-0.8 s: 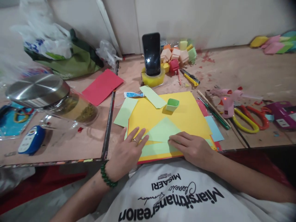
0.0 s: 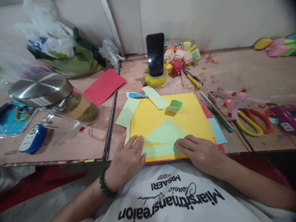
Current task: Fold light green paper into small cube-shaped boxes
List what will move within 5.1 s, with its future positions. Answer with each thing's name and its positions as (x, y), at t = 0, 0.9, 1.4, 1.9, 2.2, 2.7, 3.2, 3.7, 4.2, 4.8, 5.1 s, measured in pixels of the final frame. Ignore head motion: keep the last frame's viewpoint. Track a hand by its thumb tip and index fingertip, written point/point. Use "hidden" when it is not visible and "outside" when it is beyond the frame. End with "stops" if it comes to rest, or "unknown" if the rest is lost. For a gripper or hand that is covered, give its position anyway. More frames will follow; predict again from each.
light green square paper sheet: (166, 133) (168, 133) (166, 132) (171, 141) (169, 140) (168, 137) (168, 130) (166, 132) (169, 133) stops
left hand: (144, 151)/(147, 140) (151, 144)/(150, 138) (155, 139)/(157, 128) (163, 155)/(162, 137) (155, 141)/(152, 120) (153, 159)/(165, 140) (153, 134)/(150, 140) (150, 135)/(152, 126) (152, 129)/(148, 137) (150, 128)/(144, 139) (150, 129)/(146, 139)
right hand: (185, 148)/(178, 150) (184, 141)/(182, 133) (173, 134)/(172, 120) (187, 135)/(175, 136) (182, 143)/(171, 142) (194, 146)/(178, 141) (181, 128)/(186, 133) (178, 129)/(178, 123) (180, 131)/(186, 131) (181, 129)/(181, 125) (183, 127)/(184, 123)

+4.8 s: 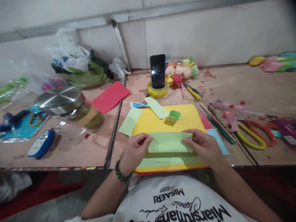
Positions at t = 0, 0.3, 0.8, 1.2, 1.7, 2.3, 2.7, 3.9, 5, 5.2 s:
left hand: (152, 137)/(146, 147) (152, 137)/(147, 148) (152, 138)/(146, 150) (152, 138)/(144, 149) (150, 138)/(146, 147) (154, 150)/(164, 147) (154, 156)/(164, 154) (153, 156)/(162, 157) (156, 159)/(162, 152) (145, 161)/(154, 155)
right hand: (182, 139)/(182, 134) (183, 137)/(185, 133) (183, 138)/(186, 134) (182, 138)/(184, 134) (181, 137)/(181, 134) (180, 138)/(176, 131) (172, 153)/(167, 155) (199, 159)/(191, 161) (180, 158)/(175, 159) (192, 157)/(185, 160)

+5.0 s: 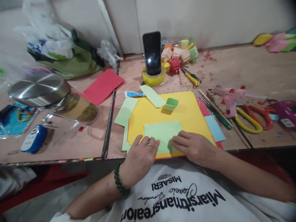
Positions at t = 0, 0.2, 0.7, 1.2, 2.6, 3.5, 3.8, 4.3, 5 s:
light green square paper sheet: (162, 133) (163, 135) (162, 131) (162, 141) (169, 138) (167, 137) stops
left hand: (152, 148)/(159, 141) (142, 151)/(151, 144) (151, 140)/(145, 118) (153, 152)/(163, 148) (152, 136)/(149, 141) (153, 132)/(149, 131) (152, 131)/(147, 135) (150, 132)/(146, 136) (146, 132)/(144, 138)
right hand: (176, 146)/(172, 147) (188, 144)/(182, 147) (171, 137)/(172, 121) (178, 141)/(170, 143) (177, 136)/(179, 126) (176, 133)/(178, 129) (178, 129)/(180, 123) (181, 126)/(183, 118) (178, 127)/(179, 122)

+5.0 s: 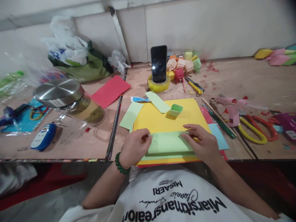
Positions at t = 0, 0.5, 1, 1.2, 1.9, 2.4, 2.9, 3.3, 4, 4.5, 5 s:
light green square paper sheet: (169, 142) (166, 142) (164, 141) (164, 141) (167, 144) (166, 141) (165, 143) (166, 145) (168, 143) (166, 141) (165, 135)
left hand: (151, 135)/(148, 142) (149, 136)/(154, 139) (153, 154)/(161, 155) (153, 154)/(157, 157) (152, 156)/(159, 157) (155, 160)/(165, 154) (144, 162)/(152, 155) (140, 163)/(151, 156) (150, 144)/(153, 137) (153, 149)/(160, 146) (146, 143)/(152, 143)
right hand: (182, 133)/(183, 128) (179, 134)/(176, 130) (174, 147)/(165, 151) (167, 153)/(167, 155) (190, 161)/(187, 162) (175, 160)/(171, 160) (170, 159)/(166, 157) (184, 159)/(178, 159) (192, 149)/(184, 148) (185, 147)/(177, 148) (186, 140)/(176, 139)

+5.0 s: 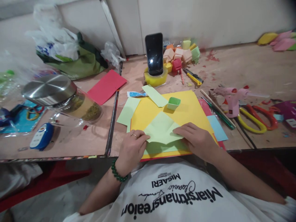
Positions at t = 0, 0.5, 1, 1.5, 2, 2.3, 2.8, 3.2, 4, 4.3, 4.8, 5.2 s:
light green square paper sheet: (163, 129) (161, 125) (162, 125) (162, 125) (164, 131) (168, 138) (163, 132) (161, 125) (161, 126) (163, 126) (162, 136) (162, 135)
left hand: (144, 138)/(150, 138) (147, 132)/(149, 127) (153, 143)/(154, 136) (148, 133)/(143, 119) (152, 145)/(158, 144) (154, 151)/(160, 148) (143, 139)/(153, 134) (147, 130)/(147, 115) (150, 135)/(145, 118) (149, 134)/(150, 122) (151, 144)/(158, 139) (144, 141)/(150, 142)
right hand: (184, 133)/(174, 133) (178, 137)/(168, 134) (180, 137)/(171, 137) (197, 136)/(184, 136) (185, 136)/(187, 120) (187, 140)/(179, 144) (185, 139)/(174, 131) (179, 128)/(174, 119) (190, 136)/(179, 136) (190, 136)/(180, 135) (181, 139)/(173, 142) (181, 132)/(171, 134)

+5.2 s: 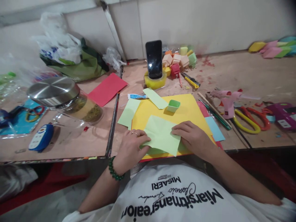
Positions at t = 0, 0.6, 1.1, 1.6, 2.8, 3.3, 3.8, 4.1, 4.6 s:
light green square paper sheet: (162, 135) (157, 129) (157, 131) (157, 124) (159, 128) (158, 128) (158, 129) (159, 128) (161, 128)
left hand: (145, 142)/(150, 142) (146, 140)/(157, 133) (131, 149)/(141, 145) (147, 136)/(154, 132) (158, 156)/(158, 149) (160, 156)/(161, 146) (160, 154)/(162, 150) (162, 154)/(161, 151) (165, 158)/(164, 149)
right hand: (180, 133)/(171, 134) (174, 135)/(166, 135) (194, 135)/(183, 135) (192, 136)/(191, 125) (166, 133)/(171, 136) (166, 132)/(170, 136) (166, 134)/(168, 131) (169, 137)/(170, 124) (181, 131)/(176, 124)

